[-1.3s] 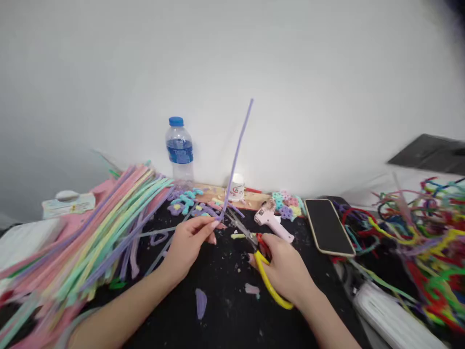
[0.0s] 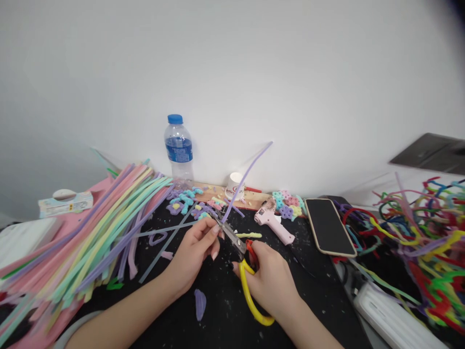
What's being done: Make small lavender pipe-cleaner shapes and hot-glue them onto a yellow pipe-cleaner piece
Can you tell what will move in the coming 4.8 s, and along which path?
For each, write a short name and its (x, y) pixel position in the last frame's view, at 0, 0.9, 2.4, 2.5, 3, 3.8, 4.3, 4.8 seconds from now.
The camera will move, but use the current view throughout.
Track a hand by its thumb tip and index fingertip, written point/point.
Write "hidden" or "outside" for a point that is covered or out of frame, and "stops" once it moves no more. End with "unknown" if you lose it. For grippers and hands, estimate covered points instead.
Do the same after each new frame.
scissors with yellow and red handles: (247, 260) (261, 246) (311, 216) (311, 217) (311, 222) (316, 231) stops
long lavender pipe cleaner: (245, 180) (275, 216) (275, 216) (275, 216) (275, 216) (279, 218) (287, 247) (278, 254)
small lavender pipe-cleaner coil: hidden (227, 230) (222, 252) (219, 252) (216, 250) (220, 247) hidden hidden
left hand: (220, 225)/(218, 236) (226, 232)/(228, 237) (222, 238)/(217, 249) (222, 237)/(217, 250) (224, 235)/(216, 248) (222, 227)/(221, 242) (221, 227)/(225, 225) (223, 228)/(219, 208)
right hand: (237, 262)/(254, 265) (252, 246)/(268, 257) (314, 226)/(319, 214) (317, 228)/(320, 213) (322, 236)/(318, 219) (268, 233)/(263, 233) (267, 253)/(253, 240) (256, 247)/(245, 240)

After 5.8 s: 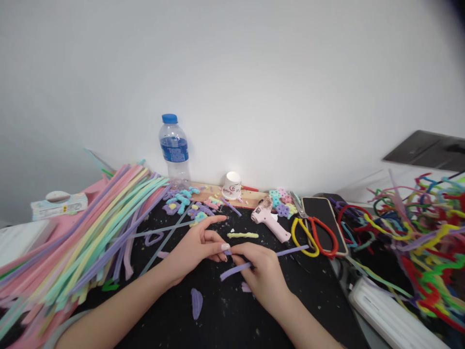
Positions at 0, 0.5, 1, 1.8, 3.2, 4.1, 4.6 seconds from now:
long lavender pipe cleaner: (267, 258) (266, 257) (265, 257) (269, 256) (256, 257) (310, 277) (301, 287)
small lavender pipe-cleaner coil: (227, 252) (230, 250) (229, 249) (222, 240) (222, 240) hidden hidden
left hand: (230, 246)/(226, 219) (225, 240)/(224, 216) (223, 249)/(231, 222) (218, 232)/(221, 222) (204, 213)/(200, 224) (225, 239)/(218, 250) (226, 239)/(222, 255)
right hand: (236, 256)/(226, 256) (240, 252)/(230, 250) (239, 253)/(231, 249) (245, 250)/(235, 245) (256, 250)/(239, 246) (240, 248)/(240, 249) (243, 249)/(243, 264)

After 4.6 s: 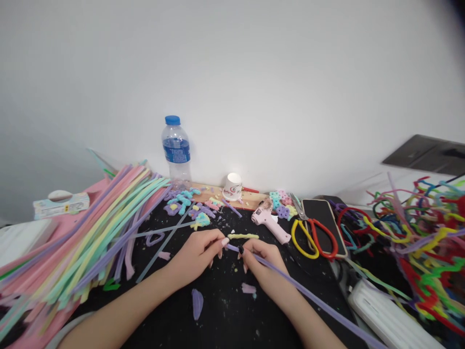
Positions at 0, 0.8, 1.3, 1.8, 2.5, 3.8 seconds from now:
long lavender pipe cleaner: (302, 289) (291, 291) (290, 294) (284, 293) (301, 294) (309, 284)
left hand: (227, 240)/(223, 256) (231, 244)/(228, 255) (229, 248)/(225, 260) (227, 247)/(220, 259) (231, 243)/(224, 266) (233, 245)/(228, 246)

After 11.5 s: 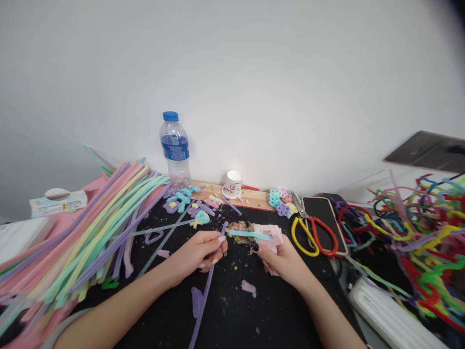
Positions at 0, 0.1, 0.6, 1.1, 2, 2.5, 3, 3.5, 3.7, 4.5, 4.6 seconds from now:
long lavender pipe cleaner: (207, 288) (207, 288) (206, 288) (206, 288) (205, 288) (205, 288) (216, 289) (225, 289) (238, 283) (287, 281) (290, 282)
pink hot glue gun: (263, 237) (263, 237) (264, 236) (264, 236) (266, 234) (272, 228) (271, 216) stops
left hand: (228, 236)/(225, 253) (228, 238)/(225, 254) (228, 238)/(225, 254) (228, 238)/(224, 254) (228, 239)/(224, 255) (228, 239)/(225, 255) (230, 241)/(233, 257) (232, 242)/(239, 255) (226, 233)/(237, 237) (225, 230)/(228, 228) (224, 228)/(225, 227)
right hand: (255, 247)/(263, 255) (255, 246)/(262, 254) (256, 245)/(262, 253) (256, 245)/(262, 252) (258, 244)/(265, 252) (263, 233)/(265, 242) (276, 231)/(275, 210) (273, 230)/(271, 213) (250, 243)/(253, 241) (253, 239)/(255, 262) (251, 240)/(253, 263)

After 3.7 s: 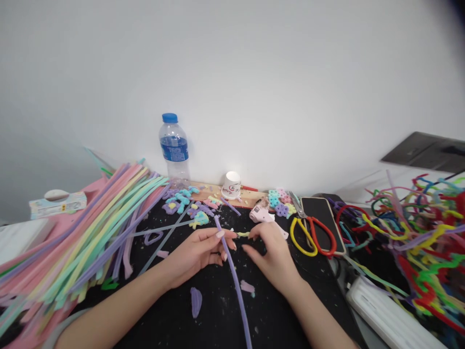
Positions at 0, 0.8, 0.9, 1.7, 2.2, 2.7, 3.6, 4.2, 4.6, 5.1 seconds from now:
long lavender pipe cleaner: (236, 282) (285, 280) (287, 281) (291, 281) (295, 280) (299, 281) (299, 286) (301, 287) (301, 286) (299, 293)
left hand: (225, 233)/(235, 237) (224, 230)/(226, 228) (222, 228)/(224, 227) (222, 228)/(224, 233) (222, 232)/(225, 237) (225, 235)/(229, 241) (225, 234)/(227, 238) (222, 240)/(222, 244) (221, 247)/(222, 253) (224, 256)/(226, 266)
right hand: (248, 243)/(251, 241) (252, 239)/(254, 261) (250, 240)/(252, 263) (248, 243)/(252, 266) (247, 241)/(250, 264) (248, 239)/(251, 264) (243, 245)/(248, 267) (243, 247)/(249, 270) (245, 245)/(250, 271) (241, 249)/(244, 273)

